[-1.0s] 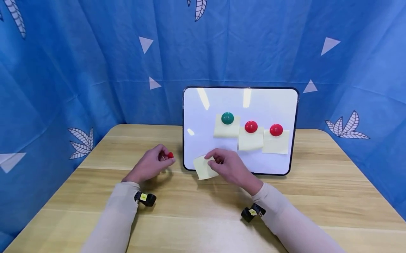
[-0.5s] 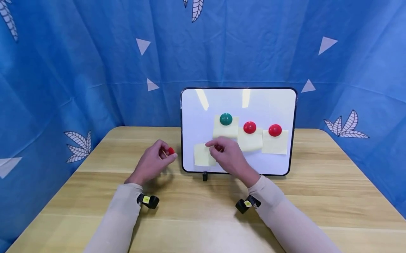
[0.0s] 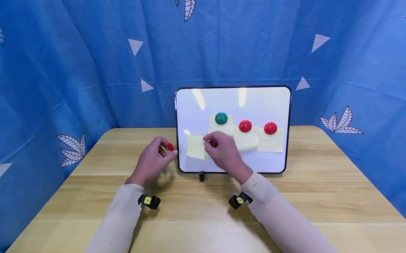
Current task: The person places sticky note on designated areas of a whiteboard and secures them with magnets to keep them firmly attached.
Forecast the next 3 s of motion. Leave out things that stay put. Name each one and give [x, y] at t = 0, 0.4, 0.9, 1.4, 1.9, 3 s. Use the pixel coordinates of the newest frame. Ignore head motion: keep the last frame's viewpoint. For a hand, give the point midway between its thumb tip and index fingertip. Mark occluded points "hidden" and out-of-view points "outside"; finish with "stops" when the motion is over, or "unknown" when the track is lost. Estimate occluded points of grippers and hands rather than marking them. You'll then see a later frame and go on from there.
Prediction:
red round magnet: [171, 147] [172, 141] [180, 131] [183, 131] [192, 132] [194, 131]
left hand: [170, 150] [171, 143] [178, 133] [182, 133] [190, 135] [192, 132]

